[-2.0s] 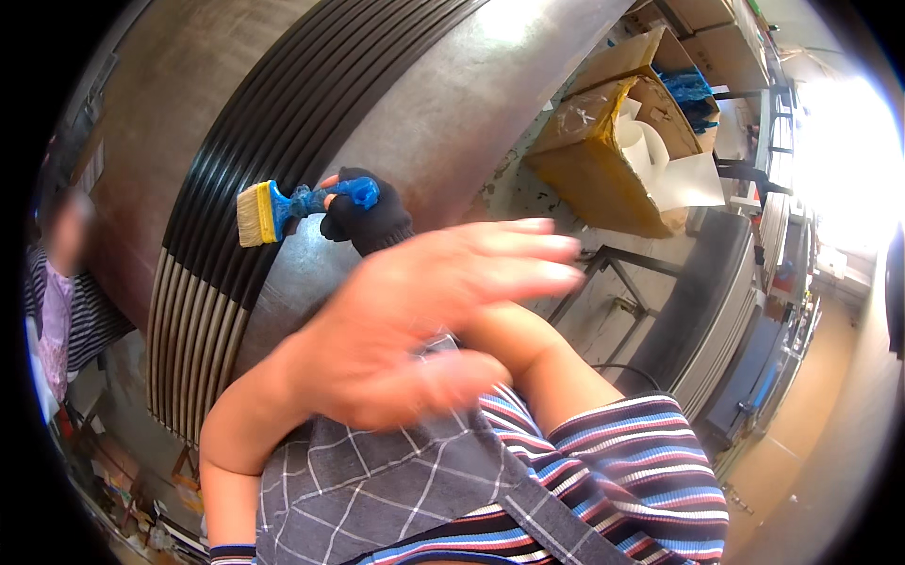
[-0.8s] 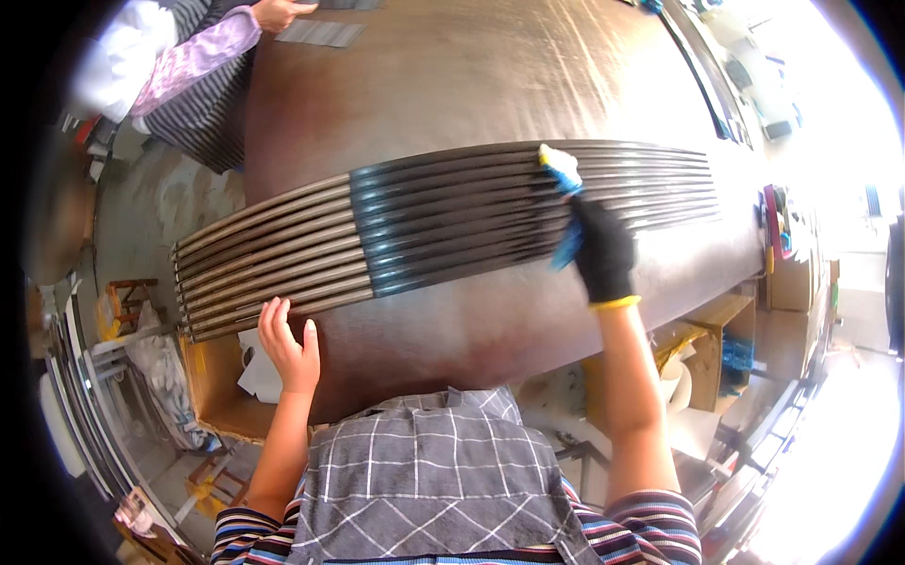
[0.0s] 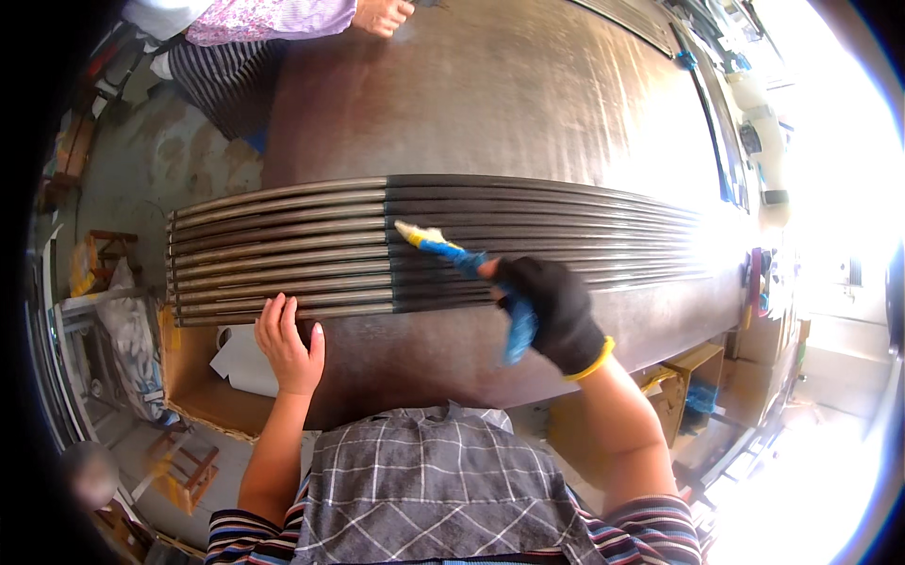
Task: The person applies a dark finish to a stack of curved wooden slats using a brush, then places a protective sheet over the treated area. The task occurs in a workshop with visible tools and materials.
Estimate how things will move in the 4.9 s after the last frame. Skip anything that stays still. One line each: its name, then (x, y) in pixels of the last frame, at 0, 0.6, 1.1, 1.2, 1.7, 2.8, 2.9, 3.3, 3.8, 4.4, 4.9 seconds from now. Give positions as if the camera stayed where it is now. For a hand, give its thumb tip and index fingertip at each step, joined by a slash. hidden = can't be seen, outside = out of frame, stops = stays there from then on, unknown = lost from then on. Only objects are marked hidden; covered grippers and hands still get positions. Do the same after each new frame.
blue-handled paintbrush: (464, 260) (426, 254) (437, 210) (411, 241) (438, 229) (439, 284) (440, 325) (449, 354) (602, 325) (675, 283) (658, 275)
right hand: (523, 281)/(510, 258) (474, 280)/(454, 256) (462, 249)/(441, 225) (454, 260)/(430, 238) (465, 271)/(446, 257) (460, 333)/(448, 321) (461, 362)/(448, 352) (475, 385)/(462, 375) (622, 346)/(618, 338) (671, 309)/(677, 297) (682, 291)/(679, 287)

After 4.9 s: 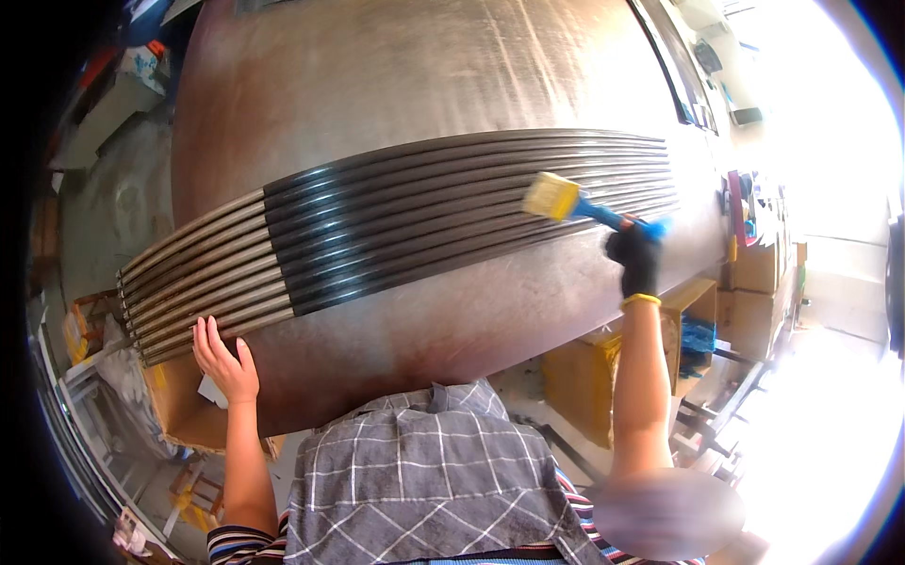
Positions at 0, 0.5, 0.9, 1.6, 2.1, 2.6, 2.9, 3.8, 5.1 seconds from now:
blue-handled paintbrush: (598, 213) (430, 293) (568, 294) (627, 267) (543, 235) (593, 236) (465, 245) (514, 215) (586, 172)
right hand: (630, 227)/(627, 223) (487, 308)/(480, 289) (593, 292)/(581, 287) (645, 275)/(636, 276) (561, 265)/(551, 244) (610, 244)/(620, 234) (495, 284)/(482, 266) (536, 217)/(536, 217) (601, 184)/(612, 191)

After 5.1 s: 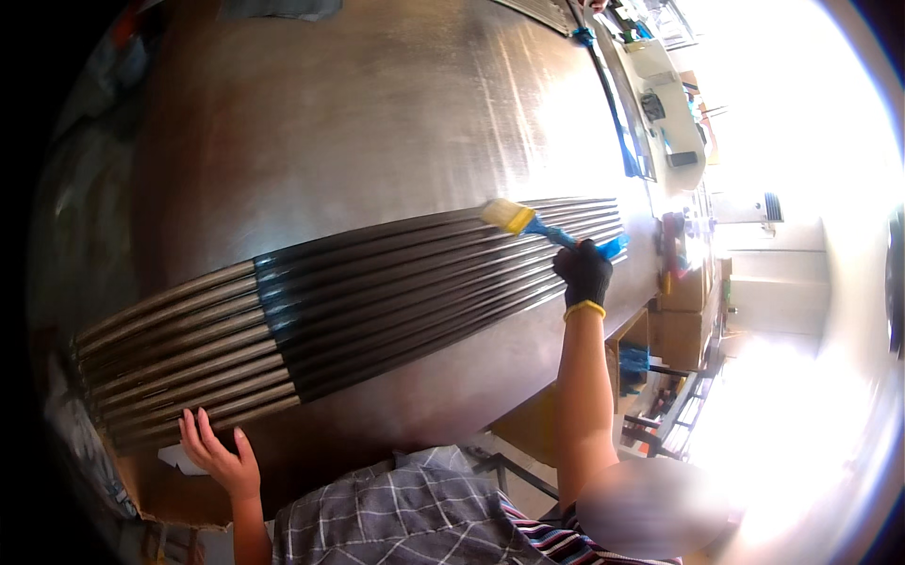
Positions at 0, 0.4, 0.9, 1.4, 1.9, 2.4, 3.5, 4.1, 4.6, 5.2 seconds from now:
blue-handled paintbrush: (554, 234) (583, 234) (592, 224) (597, 220) (638, 236) (620, 221) (609, 264) (634, 293) (634, 289) (643, 285)
left hand: (232, 431)/(200, 409) (225, 430)/(196, 410) (202, 433)/(172, 434) (197, 430)/(165, 431) (204, 426)/(181, 433) (210, 427)/(176, 435) (196, 424)/(168, 439) (194, 423)/(166, 435) (174, 424)/(150, 431) (175, 428)/(151, 434)
right hand: (569, 247)/(577, 252) (590, 245)/(594, 253) (607, 233)/(606, 240) (621, 230)/(619, 236) (633, 240)/(635, 244) (632, 230)/(630, 234) (625, 280)/(622, 278) (643, 303)/(638, 301) (653, 299)/(647, 298) (656, 294)/(653, 294)

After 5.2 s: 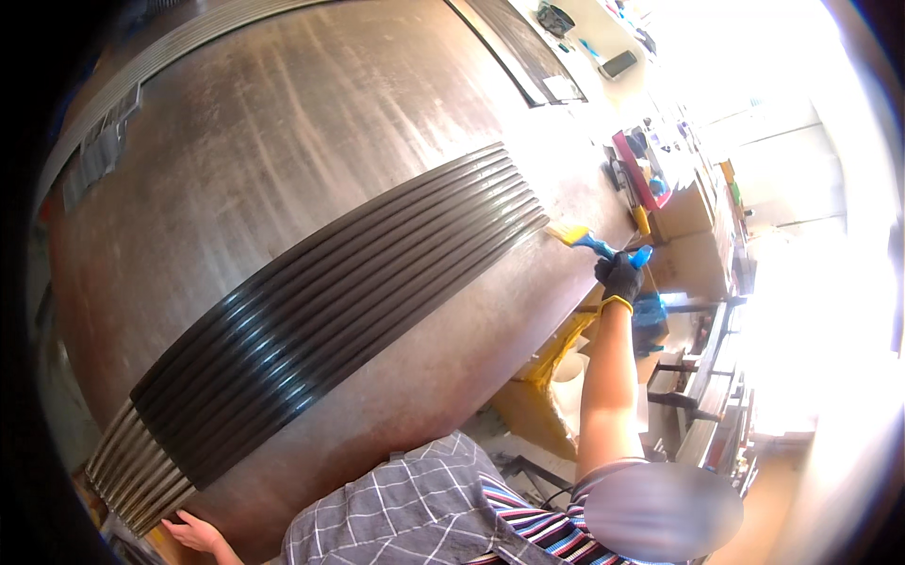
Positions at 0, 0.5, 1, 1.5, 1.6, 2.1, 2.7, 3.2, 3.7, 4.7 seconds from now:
blue-handled paintbrush: (598, 246) (580, 221) (594, 209) (567, 195) (579, 183) (557, 180) (473, 285) (267, 493) (216, 548) (480, 301)
right hand: (619, 253)/(616, 254) (605, 225)/(601, 229) (595, 226)/(605, 224) (581, 213)/(595, 211) (586, 201)/(600, 200) (580, 192)/(592, 187) (515, 302)/(509, 283) (330, 483)/(321, 467) (267, 531)/(250, 523) (524, 299)/(517, 292)

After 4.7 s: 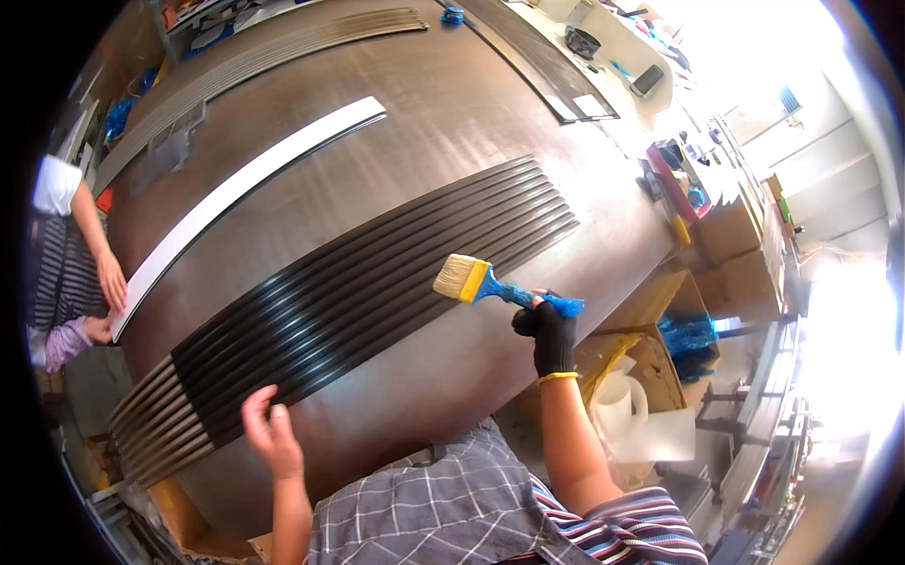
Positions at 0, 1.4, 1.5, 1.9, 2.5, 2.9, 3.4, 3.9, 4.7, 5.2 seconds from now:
blue-handled paintbrush: (506, 292) (635, 54) (628, 52) (606, 46) stops
long dark sheet strip: hidden hidden hidden hidden hidden hidden (224, 207) (224, 207) (224, 207) (161, 268)
left hand: (280, 412)/(271, 395) (611, 192)/(608, 192) (609, 197)/(607, 197) (610, 196)/(608, 193) (611, 195)/(608, 194) (618, 194)/(609, 190) (492, 394)/(483, 385) (237, 398)/(232, 395) (133, 318)/(132, 321) (120, 299)/(117, 294)
right hand: (554, 298)/(549, 292) (631, 65)/(629, 60) (624, 62)/(622, 57) (603, 54)/(601, 48) (611, 70)/(613, 58) (600, 93)/(594, 84) (533, 314)/(533, 314) (317, 248)/(314, 232) (224, 268)/(225, 237) (197, 278)/(187, 244)

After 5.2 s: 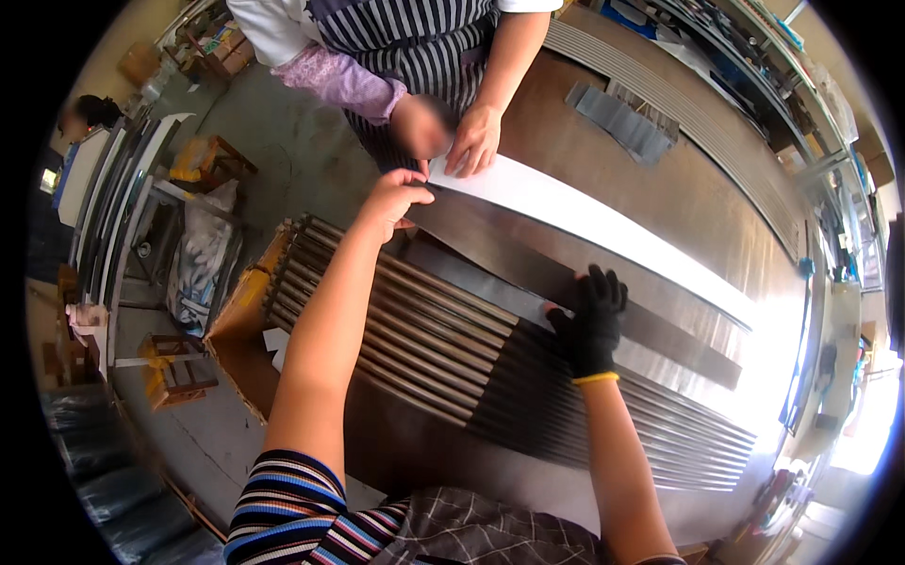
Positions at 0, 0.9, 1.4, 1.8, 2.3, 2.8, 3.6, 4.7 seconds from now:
long dark sheet strip: (554, 281) (605, 360) (557, 410) (514, 473) (651, 435) (728, 431) (729, 393) (709, 392)
left hand: (433, 196)/(425, 180) (608, 358)/(616, 339) (347, 346)/(372, 313) (268, 339)/(278, 321) (327, 278)/(337, 266) (507, 283)/(512, 276) (662, 335)/(668, 321) (645, 340)/(650, 328)
right hand: (557, 311)/(583, 280) (605, 459)/(651, 450) (689, 404)/(679, 399) (655, 368)/(642, 353) (718, 413)/(705, 409) (732, 435)/(728, 438) (758, 443)/(755, 446) (745, 444)/(741, 447)

